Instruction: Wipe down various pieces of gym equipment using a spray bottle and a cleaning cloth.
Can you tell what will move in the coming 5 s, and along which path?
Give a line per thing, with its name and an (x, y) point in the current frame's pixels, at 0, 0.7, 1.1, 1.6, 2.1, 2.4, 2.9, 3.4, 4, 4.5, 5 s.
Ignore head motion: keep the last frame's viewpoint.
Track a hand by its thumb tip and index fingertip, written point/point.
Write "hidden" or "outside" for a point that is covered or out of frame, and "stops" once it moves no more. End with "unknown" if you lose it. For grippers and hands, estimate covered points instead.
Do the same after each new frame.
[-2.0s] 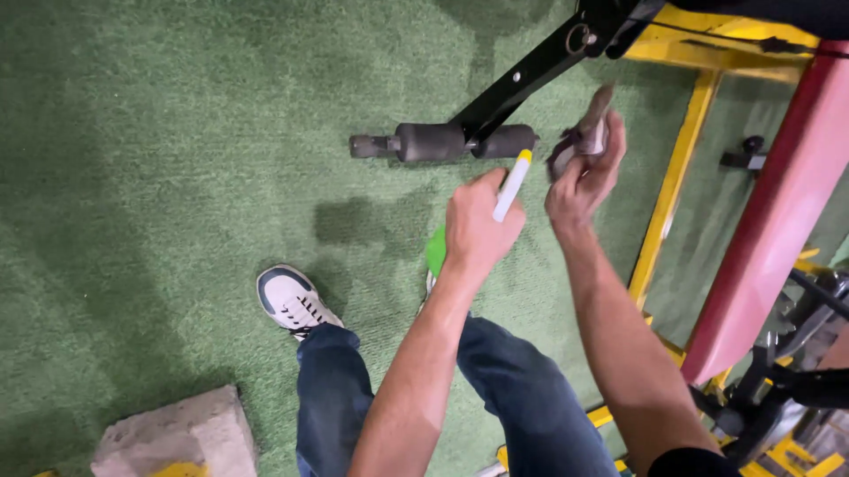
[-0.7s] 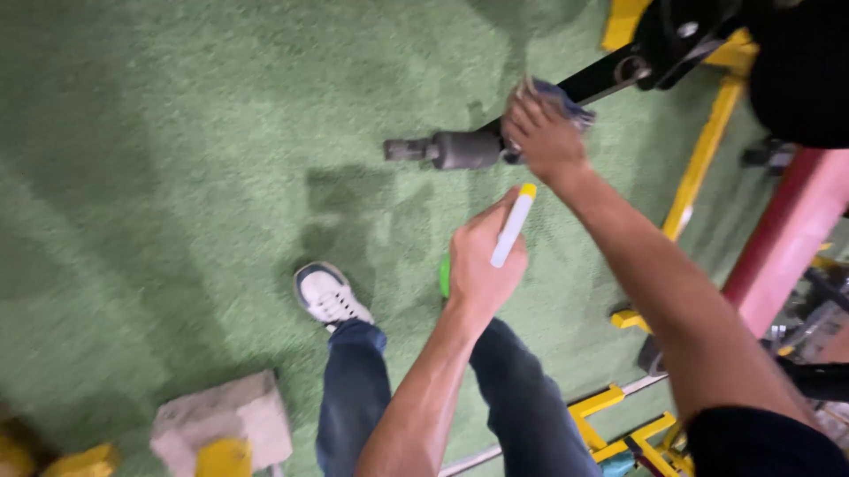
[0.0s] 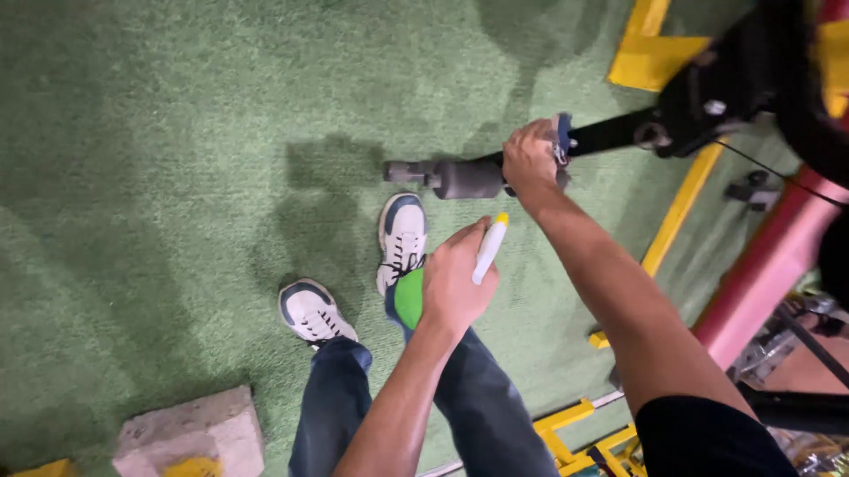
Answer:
green spray bottle with white and yellow nozzle: (470, 269) (482, 241) (499, 261) (518, 277) (515, 269) (516, 265) (506, 268) (471, 277) (462, 288) (467, 433) outside
purple and white cleaning cloth: (557, 143) (536, 164) (572, 170) (556, 162) (577, 157) (577, 171) (565, 163) (521, 182) (445, 166) (469, 248) outside
left hand: (481, 257)/(488, 216) (496, 230)/(501, 187) (512, 250)/(519, 209) (535, 266)/(544, 228) (530, 256)/(538, 218) (530, 251)/(541, 217) (524, 259)/(528, 219) (485, 264)/(489, 228) (472, 272)/(476, 239) (483, 403)/(484, 361) outside
right hand: (511, 148)/(529, 129) (536, 171)/(509, 149) (572, 192)/(589, 163) (609, 133)/(588, 123) (622, 139)/(601, 112) (623, 160)/(612, 135) (577, 172)/(603, 162) (513, 201)/(521, 184) (451, 152)/(456, 145) (483, 234)/(481, 237) outside/(579, 471)

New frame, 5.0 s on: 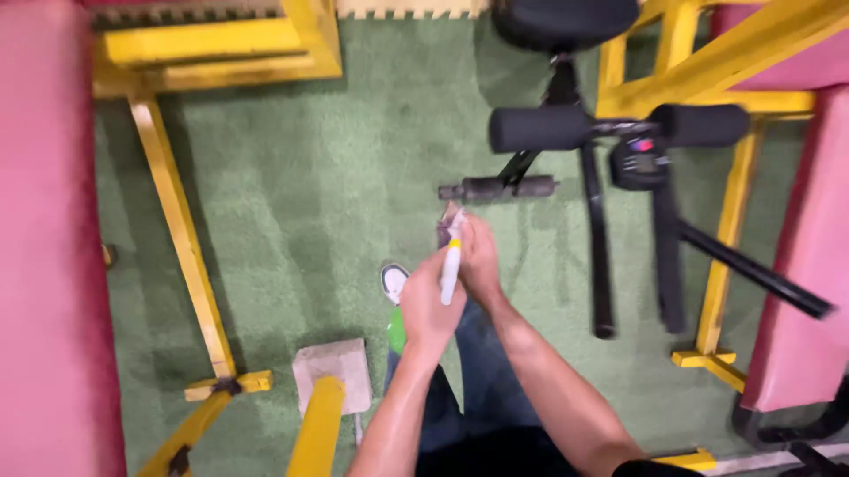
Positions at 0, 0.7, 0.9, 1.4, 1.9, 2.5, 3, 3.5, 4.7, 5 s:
green spray bottle with white and yellow nozzle: (440, 291) (442, 310) (430, 285) (312, 27) outside outside outside outside outside outside
purple and white cleaning cloth: (451, 223) (559, 171) (571, 140) (538, 14) outside outside outside outside outside outside
left hand: (452, 274)/(452, 246) (452, 272)/(433, 221) (444, 243)/(423, 188) outside outside outside outside outside outside outside
right hand: (462, 227)/(456, 223) (563, 163)/(555, 126) (569, 130)/(565, 96) outside outside outside outside outside outside outside

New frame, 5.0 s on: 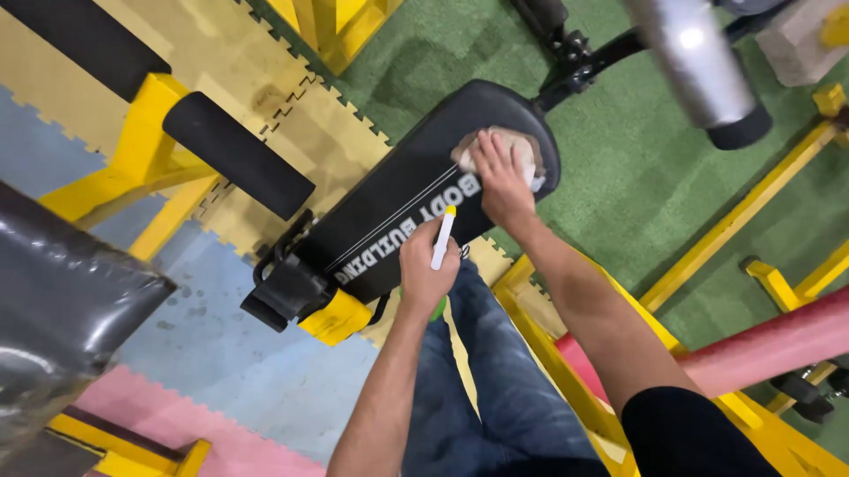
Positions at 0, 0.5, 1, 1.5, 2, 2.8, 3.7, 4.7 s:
green spray bottle with white and yellow nozzle: (439, 257) (443, 243) (459, 241) (487, 232) (499, 224) (488, 232) (398, 274) (398, 286)
purple and white cleaning cloth: (499, 156) (474, 66) (516, 128) (532, 123) (488, 85) (472, 98) (406, 153) (397, 177)
left hand: (446, 238)/(444, 216) (451, 228)/(451, 207) (470, 224)/(472, 201) (498, 216)/(499, 189) (509, 210)/(513, 182) (498, 218)/(497, 190) (408, 262)/(406, 237) (398, 270)/(392, 254)
right hand: (495, 181)/(476, 143) (456, 83)/(460, 50) (506, 142)/(511, 110) (527, 138)/(546, 110) (487, 97)/(490, 71) (458, 114)/(451, 76) (400, 172)/(386, 148) (401, 206)/(380, 185)

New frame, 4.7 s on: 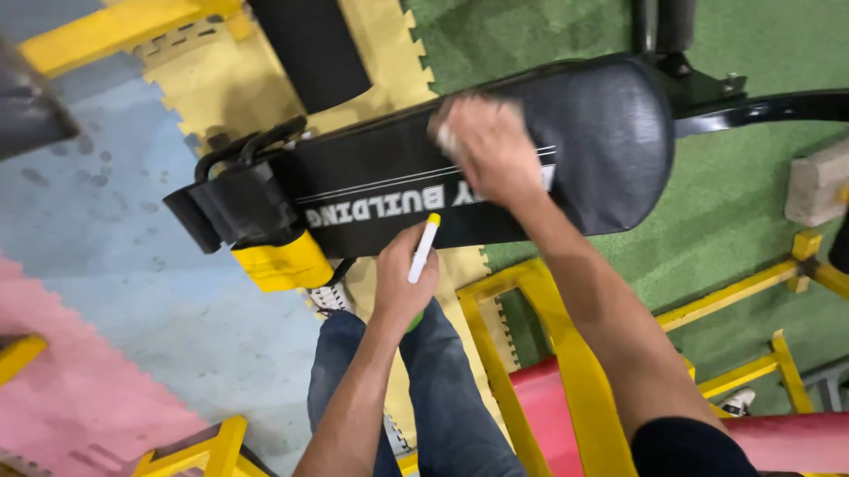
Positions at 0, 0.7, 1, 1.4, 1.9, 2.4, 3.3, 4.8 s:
green spray bottle with white and yellow nozzle: (418, 268) (330, 268) (302, 274) (280, 295) (316, 308) (424, 313) (429, 312) (325, 344)
purple and white cleaning cloth: (467, 127) (379, 128) (333, 192) (321, 158) (417, 239) (454, 229) (499, 205) (391, 242)
left hand: (427, 247)/(426, 222) (335, 252)/(332, 230) (308, 254)/(299, 234) (285, 277)/(279, 257) (329, 294)/(323, 270) (437, 305)/(443, 285) (443, 299)/(447, 284) (331, 333)/(331, 306)
right hand: (452, 166)/(441, 127) (357, 152)/(351, 120) (333, 220)/(319, 200) (312, 183)/(298, 157) (415, 261)/(396, 238) (446, 255)/(431, 228) (501, 227)/(486, 194) (391, 266)/(375, 239)

